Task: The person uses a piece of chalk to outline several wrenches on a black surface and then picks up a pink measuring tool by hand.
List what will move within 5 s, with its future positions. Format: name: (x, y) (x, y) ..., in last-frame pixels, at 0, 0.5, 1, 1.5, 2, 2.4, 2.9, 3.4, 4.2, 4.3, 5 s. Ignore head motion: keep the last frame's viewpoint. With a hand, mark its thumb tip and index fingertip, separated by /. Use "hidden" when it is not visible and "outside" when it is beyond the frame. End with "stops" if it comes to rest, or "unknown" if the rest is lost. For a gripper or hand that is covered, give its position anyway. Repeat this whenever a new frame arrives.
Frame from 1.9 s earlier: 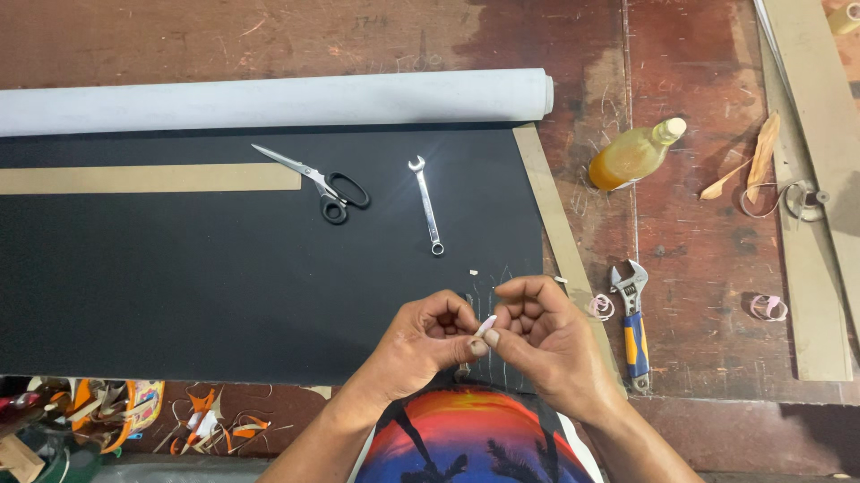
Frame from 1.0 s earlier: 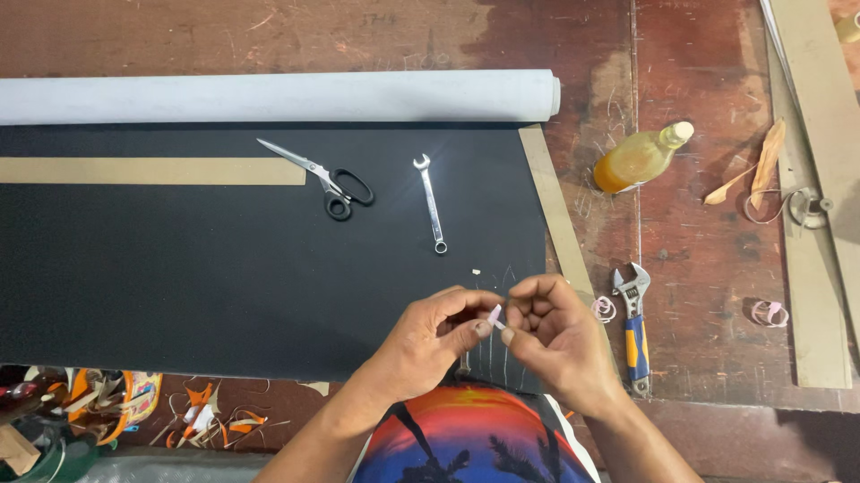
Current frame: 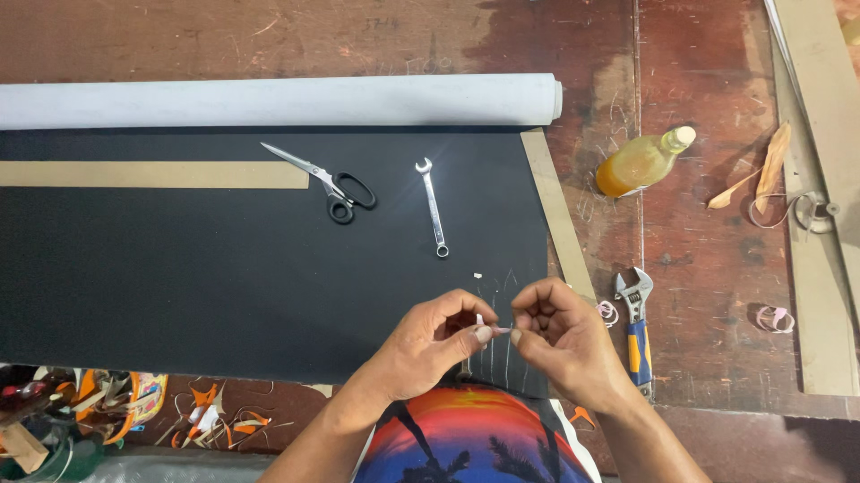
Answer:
pink paper-wrapped chalk marker: (480, 322) (462, 323) (449, 320) (444, 324) (439, 319) (437, 312) (427, 307) stops
curly pink paper strip: (501, 330) (497, 334) (493, 329) (494, 330) (499, 326) (498, 322) (501, 319) (505, 314) (524, 316) (524, 317) (536, 314)
left hand: (488, 335)/(492, 326) (481, 335)/(473, 324) (467, 334)/(464, 325) (457, 337)/(452, 326) (454, 329)/(458, 324) (448, 324)/(455, 314) (441, 316)/(442, 308) (433, 311)/(432, 300) (430, 305)/(430, 298) (429, 302)/(428, 295) (426, 293)/(436, 287)
right hand: (514, 338)/(515, 310) (515, 343)/(514, 318) (523, 336)/(525, 309) (537, 334)/(538, 304) (548, 331)/(550, 300) (555, 331)/(558, 297) (567, 328)/(573, 300) (589, 323)/(596, 302) (617, 326)/(626, 305) (621, 327)/(631, 306) (638, 328)/(647, 305)

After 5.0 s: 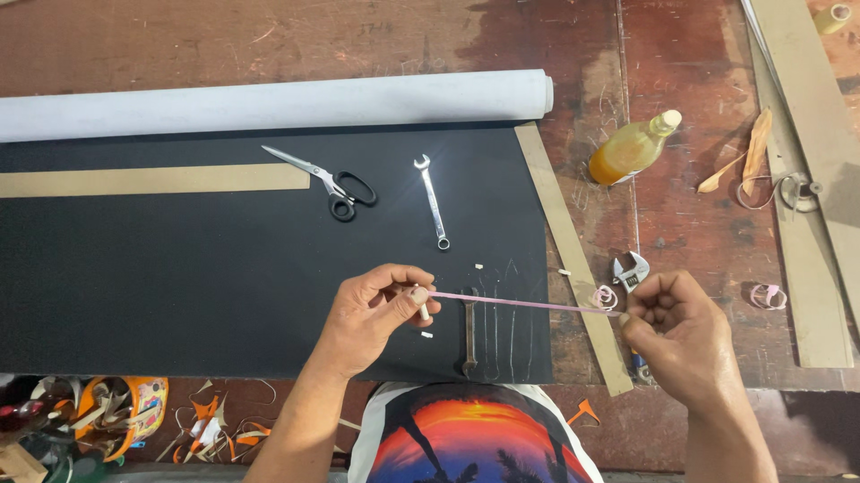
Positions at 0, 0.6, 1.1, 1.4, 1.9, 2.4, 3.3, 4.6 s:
pink paper-wrapped chalk marker: (421, 303) (411, 302) (448, 317) (465, 319) (464, 318) (472, 317) (476, 313) (470, 300)
curly pink paper strip: (527, 303) (681, 284) (713, 310) stops
left hand: (421, 292)/(430, 286) (406, 300)/(418, 279) (444, 325)/(453, 286) (461, 327)/(474, 300) (460, 323)/(475, 301) (470, 330)/(482, 305) (478, 326)/(484, 296) (467, 309)/(470, 275)
right hand: (629, 320)/(636, 298) (684, 303)/(699, 289) (548, 329)/(557, 305) (484, 332)/(496, 289) (478, 337)/(493, 293) (474, 333)/(491, 284) (482, 320)/(498, 275) (494, 308)/(505, 278)

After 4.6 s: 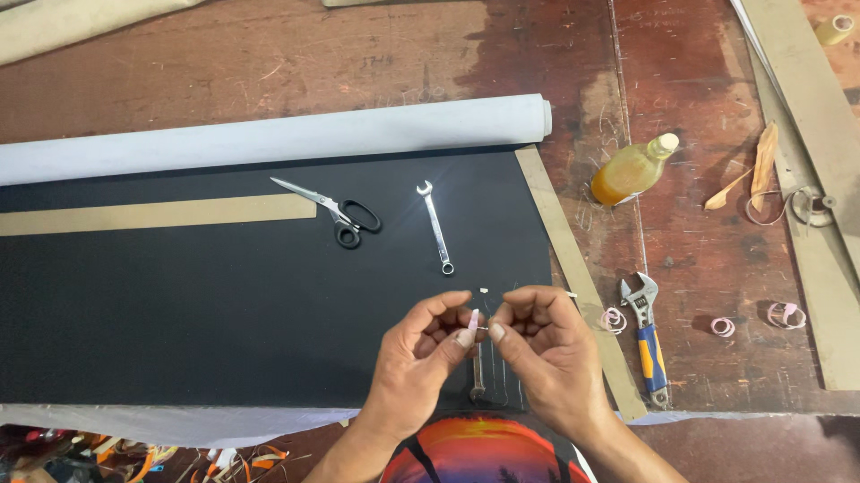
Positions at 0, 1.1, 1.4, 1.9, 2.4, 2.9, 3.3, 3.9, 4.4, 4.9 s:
pink paper-wrapped chalk marker: (473, 325) (472, 331) (479, 338) (484, 339) (483, 334) (477, 328) (479, 331) (486, 335) (494, 339) (493, 342)
left hand: (470, 333)/(472, 298) (467, 339)/(471, 305) (480, 351)/(478, 313) (486, 355)/(486, 327) (486, 350)/(483, 323) (476, 342)/(476, 306) (474, 339)/(478, 304) (484, 348)/(486, 313) (495, 355)/(499, 330) (494, 356)/(500, 330)
right hand: (497, 332)/(507, 301) (502, 346)/(513, 312) (488, 353)/(506, 300) (488, 348)/(501, 310) (485, 344)/(498, 319) (492, 355)/(503, 326) (497, 354)/(516, 313) (499, 361)/(525, 312) (498, 353)/(519, 304) (499, 349)/(513, 318)

